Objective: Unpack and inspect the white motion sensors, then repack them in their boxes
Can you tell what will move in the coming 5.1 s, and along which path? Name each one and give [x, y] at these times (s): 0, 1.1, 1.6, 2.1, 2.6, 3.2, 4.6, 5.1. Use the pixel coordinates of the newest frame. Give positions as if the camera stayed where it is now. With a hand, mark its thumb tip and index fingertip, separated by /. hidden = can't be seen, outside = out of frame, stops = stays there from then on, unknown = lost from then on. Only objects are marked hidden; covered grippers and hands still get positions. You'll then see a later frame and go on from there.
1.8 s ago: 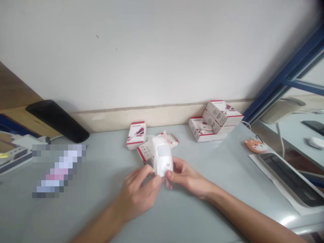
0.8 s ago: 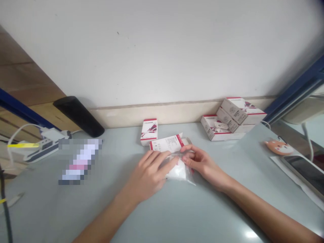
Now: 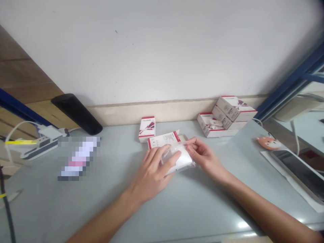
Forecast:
white motion sensor in clear plastic bag: [178, 158] [175, 167] [179, 156] [174, 157] [172, 153] [184, 136] [185, 131] [176, 146]
red and white sensor box: [163, 141] [163, 141] [163, 141] [163, 141] [163, 141] [165, 144] [172, 159] [172, 173]
left hand: [168, 164]/[179, 154] [173, 155]/[180, 144] [184, 174]/[176, 147] [157, 145]/[168, 169] [162, 149]/[168, 155] [169, 153]/[168, 135] [166, 177]/[171, 150] [178, 185]/[160, 152]
right hand: [188, 146]/[186, 149] [188, 145]/[192, 156] [194, 138]/[196, 149] [196, 148]/[196, 155] [188, 161]/[192, 161] [183, 155]/[189, 122] [189, 145]/[193, 126] [186, 168]/[193, 134]

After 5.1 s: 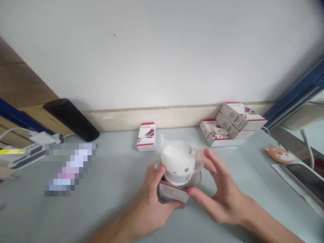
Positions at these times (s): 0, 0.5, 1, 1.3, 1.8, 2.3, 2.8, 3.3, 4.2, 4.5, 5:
white motion sensor in clear plastic bag: [179, 164] [178, 181] [168, 170] [168, 167] [168, 169] [168, 168] [169, 172] [168, 172] [167, 173] [168, 172] hidden
red and white sensor box: [174, 191] [171, 182] [168, 173] [168, 173] [167, 175] [167, 175] [168, 178] [170, 174] [168, 179] [169, 178] [166, 178]
small white mounting bracket: [221, 131] [221, 131] [221, 131] [221, 131] [221, 131] [221, 131] [221, 131] [221, 131] [215, 136] [212, 138] [162, 172]
right hand: [190, 190]/[200, 152] [199, 191]/[187, 187] [213, 144]/[209, 134] [216, 138]/[215, 136] [217, 140]/[217, 138] [217, 140]/[216, 136] [207, 163]/[197, 154] [190, 178]/[170, 175] [214, 138]/[211, 130] [213, 142]/[209, 138] [167, 170]/[170, 174]

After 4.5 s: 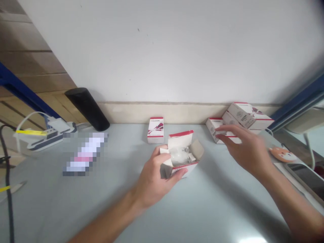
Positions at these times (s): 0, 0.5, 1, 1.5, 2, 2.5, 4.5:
red and white sensor box: [182, 162] [178, 162] [176, 161] [178, 158] [180, 157] [182, 156] [157, 125]
small white mounting bracket: [221, 132] [178, 154] [176, 153] [183, 152] [180, 153] hidden hidden
left hand: [180, 170]/[173, 156] [183, 173]/[181, 161] [178, 168]/[173, 154] [178, 169]/[187, 153] [180, 170]/[180, 148] [179, 169]/[177, 153] [166, 138]/[172, 129]
right hand: [222, 135]/[218, 131] [183, 153]/[186, 156] [183, 154]/[179, 147] [195, 160]/[193, 159] [190, 164]/[187, 151] [195, 159]/[193, 154] outside

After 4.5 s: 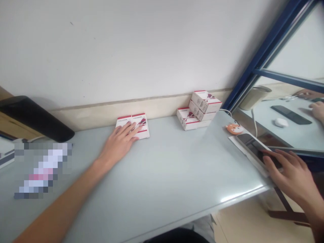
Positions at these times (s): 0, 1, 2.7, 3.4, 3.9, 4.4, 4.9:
red and white sensor box: [206, 101] [206, 101] [206, 101] [186, 94] [148, 143] [152, 148] [153, 146]
left hand: [136, 137]/[142, 126] [136, 138]/[140, 128] [135, 138]/[139, 129] [137, 140]/[141, 130] [149, 154]/[138, 138] [148, 157]/[139, 139] [148, 158]/[139, 140]
right hand: [268, 159]/[266, 151] [260, 163]/[278, 159] unknown

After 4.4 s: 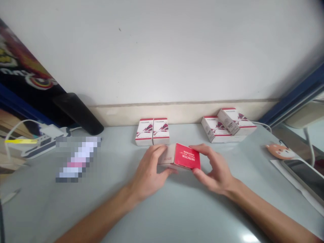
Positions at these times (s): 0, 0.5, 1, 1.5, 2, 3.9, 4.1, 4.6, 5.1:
red and white sensor box: [180, 158] [181, 156] [181, 160] [179, 161] [180, 165] [176, 161] [172, 161] [166, 150] [159, 139]
left hand: [172, 166]/[167, 146] [174, 168]/[168, 147] [172, 167]/[175, 158] [167, 170]/[180, 164] [164, 173]/[182, 165] [167, 168]/[181, 172] [167, 167]/[177, 173] unknown
right hand: [190, 169]/[191, 150] [195, 164]/[192, 149] [190, 171]/[187, 154] [190, 173]/[188, 155] [211, 151]/[198, 162] [192, 164]/[192, 160] [191, 162]/[191, 160] [193, 157]/[194, 160] unknown

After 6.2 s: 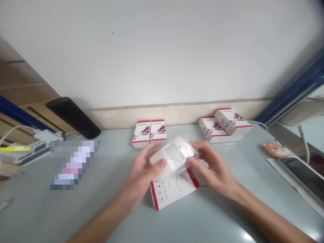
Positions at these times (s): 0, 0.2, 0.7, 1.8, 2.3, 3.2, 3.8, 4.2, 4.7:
white motion sensor with antenna: [171, 158] [175, 161] [183, 169] [157, 148] [174, 167] [180, 185] [181, 188] [181, 182] [149, 154]
clear plastic bag: [175, 158] [180, 160] [194, 159] [170, 126] stops
left hand: [164, 159]/[161, 145] [170, 167]/[169, 151] [183, 191]/[174, 152] [161, 161]/[149, 138] [181, 185]/[169, 152] [171, 177]/[186, 167] [175, 178]/[187, 170] [173, 175]/[188, 166] [142, 149]/[157, 144]
right hand: [190, 160]/[189, 151] [193, 165]/[195, 161] [209, 156]/[211, 156] [196, 142]/[198, 133] [191, 152]/[181, 157] [230, 120]/[226, 124] [237, 118]/[234, 120] [255, 113]/[252, 116] [201, 132]/[198, 134]

